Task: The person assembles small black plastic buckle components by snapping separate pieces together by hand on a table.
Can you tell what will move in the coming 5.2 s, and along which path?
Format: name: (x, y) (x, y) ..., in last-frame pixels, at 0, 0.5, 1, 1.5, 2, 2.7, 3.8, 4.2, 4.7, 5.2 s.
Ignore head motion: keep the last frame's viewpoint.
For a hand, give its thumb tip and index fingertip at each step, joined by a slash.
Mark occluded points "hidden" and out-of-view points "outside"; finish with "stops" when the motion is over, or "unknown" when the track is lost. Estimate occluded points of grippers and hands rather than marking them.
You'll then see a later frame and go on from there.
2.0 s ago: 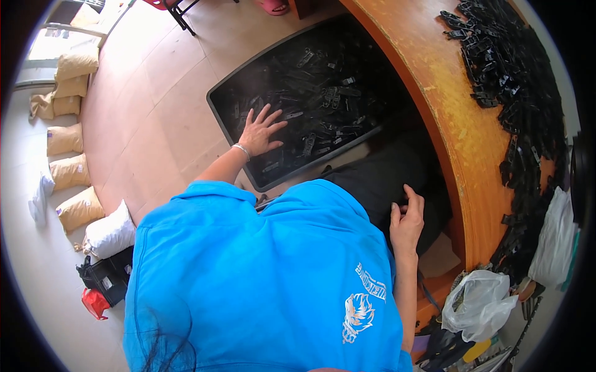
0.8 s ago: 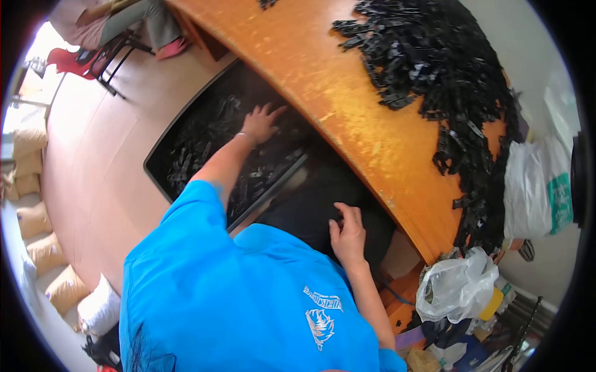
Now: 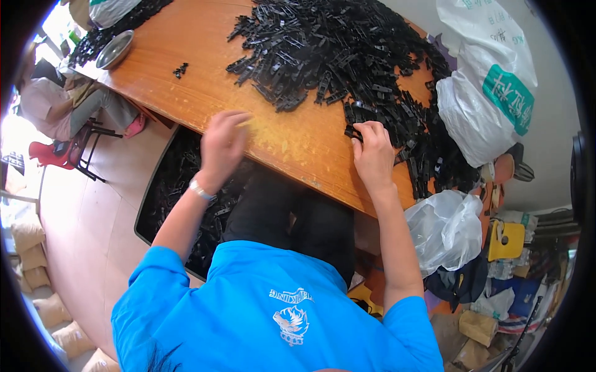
long black plastic buckle piece: hidden (305, 107) (308, 108) (320, 157) (318, 165) (272, 140) (261, 121) stops
short black plastic buckle piece: (354, 133) (347, 143) (354, 154) (359, 162) (334, 174) (287, 144) (279, 115) stops
long black plastic buckle piece: hidden (317, 114) (317, 114) (317, 114) (317, 114) (317, 114) (319, 147) (320, 153) (318, 149) (323, 156)
short black plastic buckle piece: hidden hidden hidden hidden hidden hidden (390, 159) (386, 156) (362, 168) (336, 159)
left hand: (243, 129)/(246, 117) (298, 109)/(296, 104) (301, 114)/(300, 104) (305, 153)/(304, 139) (315, 169)/(314, 152) (272, 142)/(272, 136) (317, 151)/(316, 137) (310, 157)/(311, 144) (310, 154)/(310, 143) (320, 162)/(323, 150)
right hand: (358, 139)/(358, 127) (346, 148)/(345, 135) (349, 147)/(352, 146) (350, 164)/(355, 153) (324, 175)/(326, 161) (349, 142)/(354, 130) (395, 154)/(392, 146) (392, 159)/(390, 150) (369, 164)/(366, 158) (344, 167)/(341, 151)

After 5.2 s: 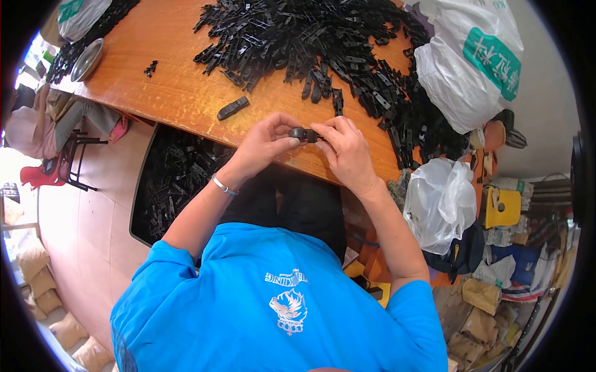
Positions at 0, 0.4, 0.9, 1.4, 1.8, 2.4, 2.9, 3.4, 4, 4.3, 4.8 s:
long black plastic buckle piece: (298, 134) (301, 139) (298, 148) (257, 122) (241, 108) stops
short black plastic buckle piece: (312, 136) (312, 141) (313, 153) (275, 126) (256, 108) (255, 106) stops
long black plastic buckle piece: (338, 102) (338, 102) (338, 102) (338, 102) (338, 102) (338, 102) (343, 124) (315, 114) (312, 133) (301, 140) hidden
short black plastic buckle piece: hidden hidden hidden hidden hidden (400, 166) (381, 150) (357, 153) (325, 134) (320, 146) hidden
short black plastic buckle piece: hidden hidden hidden hidden (368, 123) (339, 103) stops
left hand: (296, 141)/(298, 128) (302, 145)/(304, 129) (299, 151)/(304, 129) (263, 128)/(265, 114) (244, 113)/(241, 95) (277, 118)/(284, 103) (338, 130)/(344, 119) (308, 122)/(314, 103) (311, 133)/(313, 114) (304, 146)/(304, 122) (240, 119)/(237, 109)
right hand: (320, 143)/(316, 127) (319, 148)/(315, 131) (311, 156)/(312, 135) (397, 167)/(413, 150) (375, 135)/(383, 120) (409, 166)/(408, 154) (377, 155)/(383, 143) (356, 160)/(362, 149) (326, 141)/(324, 125) (311, 155)/(311, 137) (332, 124)/(332, 110)

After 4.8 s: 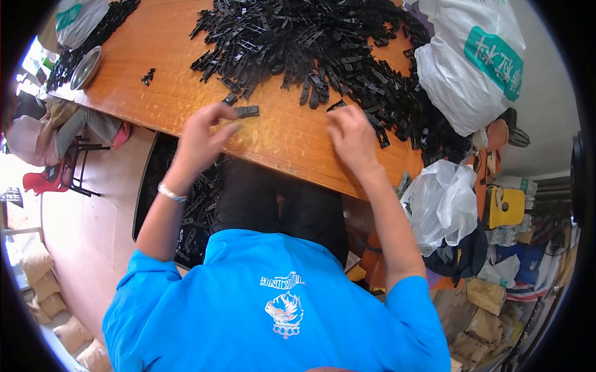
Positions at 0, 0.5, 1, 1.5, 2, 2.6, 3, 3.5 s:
short black plastic buckle piece: (336, 106) (338, 118) (309, 124) (299, 145) hidden hidden hidden hidden
long black plastic buckle piece: hidden (300, 90) (296, 125) (281, 145) hidden hidden hidden hidden
long black plastic buckle piece: hidden hidden hidden (313, 97) (313, 97) (295, 105) (302, 129) (295, 147)
short black plastic buckle piece: hidden hidden hidden (359, 128) (357, 123) (342, 145) (323, 132) (316, 152)
left hand: (235, 127)/(232, 117) (295, 98)/(293, 81) (298, 118)/(295, 102) (279, 151)/(285, 124) (293, 120)/(284, 104) (291, 110)/(287, 100) (295, 129)/(297, 119) (298, 150)/(298, 132)
right hand: (329, 130)/(329, 115) (337, 125)/(340, 108) (312, 129)/(311, 110) (295, 152)/(288, 141) (354, 128)/(358, 119) (348, 143)/(340, 128) (330, 139)/(330, 125) (310, 156)/(310, 142)

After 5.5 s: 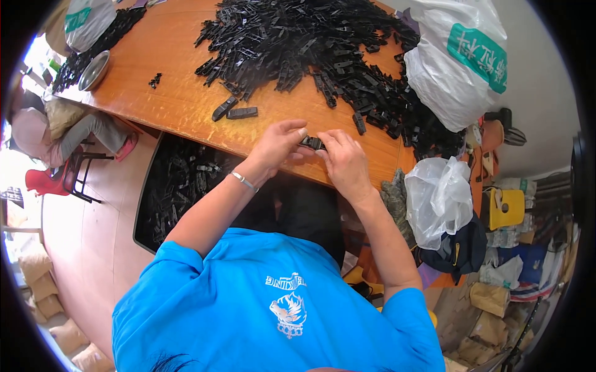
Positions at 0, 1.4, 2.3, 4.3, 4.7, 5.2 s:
long black plastic buckle piece: (306, 141) (297, 164) hidden hidden hidden hidden
short black plastic buckle piece: (319, 144) (309, 163) hidden hidden hidden hidden
long black plastic buckle piece: hidden hidden hidden (313, 95) (313, 87) (311, 109)
short black plastic buckle piece: hidden hidden hidden (362, 114) (349, 120) (338, 136)
left hand: (306, 130)/(306, 125) (291, 156)/(293, 150) (251, 120)/(257, 105) (289, 114)/(286, 101) (313, 93)/(306, 84) (310, 106)/(311, 101)
right hand: (320, 153)/(322, 136) (313, 172)/(307, 149) (357, 126)/(362, 118) (363, 117)/(364, 109) (353, 123)/(351, 118) (348, 147)/(347, 134)

